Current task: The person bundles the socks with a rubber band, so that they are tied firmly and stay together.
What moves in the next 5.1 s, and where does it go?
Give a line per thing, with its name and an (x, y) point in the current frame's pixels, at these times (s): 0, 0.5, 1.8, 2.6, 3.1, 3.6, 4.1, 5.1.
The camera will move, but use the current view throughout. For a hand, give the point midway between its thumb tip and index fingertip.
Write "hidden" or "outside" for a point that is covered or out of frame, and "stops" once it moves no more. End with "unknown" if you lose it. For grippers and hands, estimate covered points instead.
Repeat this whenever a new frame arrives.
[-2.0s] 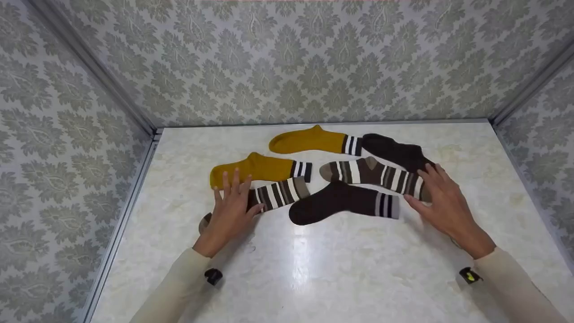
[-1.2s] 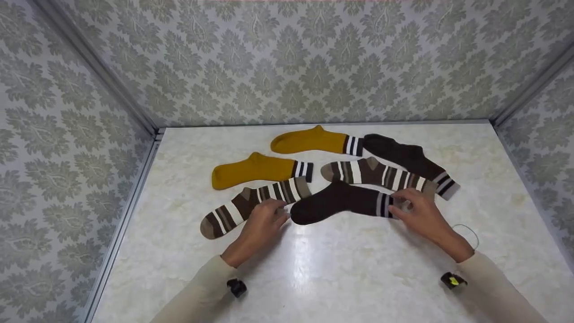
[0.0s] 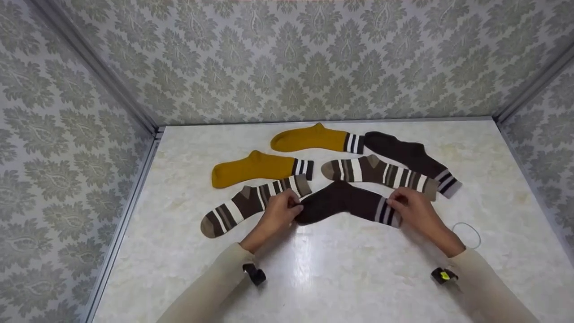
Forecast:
dark brown sock with grey-striped cuff: (344, 197) (339, 216) (336, 231) stops
left hand: (294, 204) (284, 215) (277, 229) (278, 223) (299, 195) (321, 186) (341, 180) (351, 182)
right hand: (383, 200) (383, 208) (376, 226) (383, 222) (416, 198) (437, 190) (450, 184) (454, 172)

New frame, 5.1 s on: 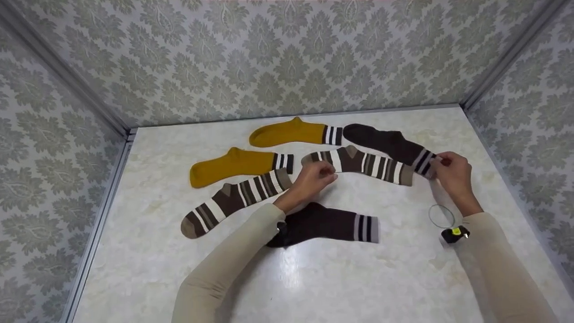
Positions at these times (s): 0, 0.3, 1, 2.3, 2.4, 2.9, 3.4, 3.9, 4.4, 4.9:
dark brown sock with grey-striped cuff: (390, 144) (392, 144) (394, 148) (399, 149) (399, 150) (390, 156) (370, 166) (348, 171) (331, 179) (322, 195)
left hand: (331, 173) (334, 173) (347, 153) (356, 143) (355, 140) (348, 128) (326, 146) (295, 158) (277, 171) (266, 191)
right hand: (427, 157) (427, 151) (424, 156) (422, 166) (422, 165) (428, 156) (409, 159) (388, 165) (376, 171) (368, 184)

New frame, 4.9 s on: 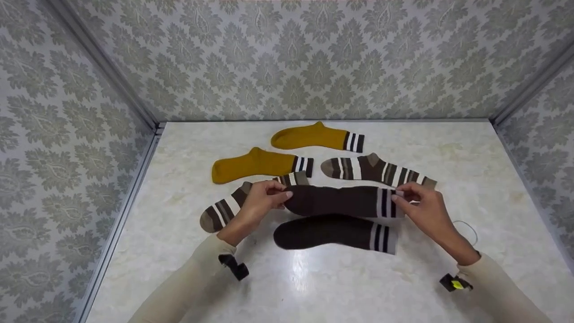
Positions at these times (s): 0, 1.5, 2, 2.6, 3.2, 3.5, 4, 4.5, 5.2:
dark brown sock with grey-striped cuff: (341, 201) (339, 226) (339, 225) (339, 227) (334, 231) stops
left hand: (285, 191) (277, 229) (275, 231) (277, 231) (268, 230) (244, 218) (213, 206) (200, 208) (204, 214)
right hand: (388, 194) (384, 227) (383, 226) (382, 226) (376, 216) (364, 202) (343, 188) (320, 181) (295, 175)

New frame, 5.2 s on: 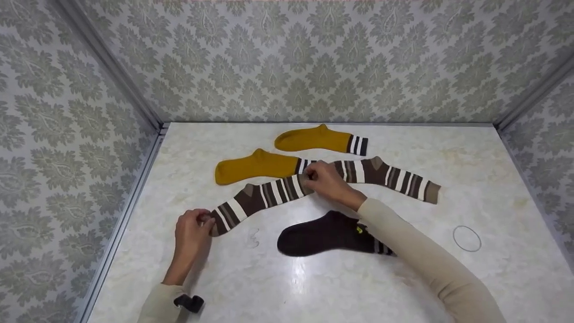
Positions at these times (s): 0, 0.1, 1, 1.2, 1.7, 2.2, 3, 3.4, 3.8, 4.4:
brown and white striped sock: (256, 198) (255, 199) (262, 201) (267, 201) (288, 196) (311, 193) (338, 209) (343, 218) (339, 223) (338, 231)
left hand: (207, 215) (207, 216) (213, 215) (219, 215) (236, 205) (255, 200) (276, 212) (278, 222) (274, 224) (277, 229)
right hand: (299, 177) (298, 177) (306, 180) (312, 181) (337, 179) (364, 180) (397, 199) (403, 208) (400, 217) (395, 225)

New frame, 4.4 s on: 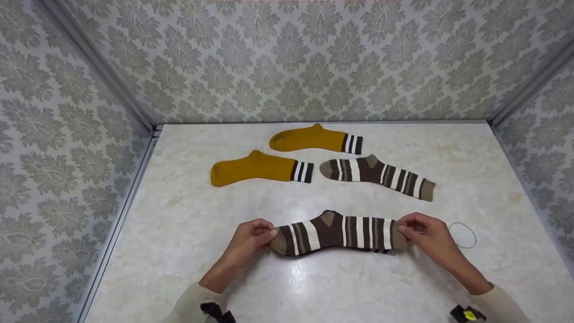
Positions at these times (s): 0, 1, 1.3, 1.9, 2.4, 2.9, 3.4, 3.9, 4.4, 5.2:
left hand: (272, 229) (272, 231) (268, 227) (271, 231) (274, 217) (301, 197) (310, 180) (317, 167) (322, 161) (315, 169)
right hand: (391, 224) (388, 227) (385, 227) (384, 224) (397, 210) (410, 190) (418, 180) stops

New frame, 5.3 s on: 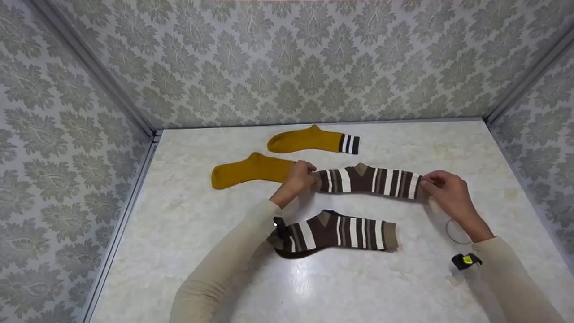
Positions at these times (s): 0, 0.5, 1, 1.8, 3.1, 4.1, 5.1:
brown and white striped sock: (366, 179) (357, 182) (343, 193) (328, 216) (333, 229) stops
left hand: (311, 174) (299, 181) (284, 191) (266, 220) (271, 237) (260, 220) (211, 181)
right hand: (416, 179) (407, 181) (395, 191) (380, 209) (383, 223) (377, 202) (338, 185)

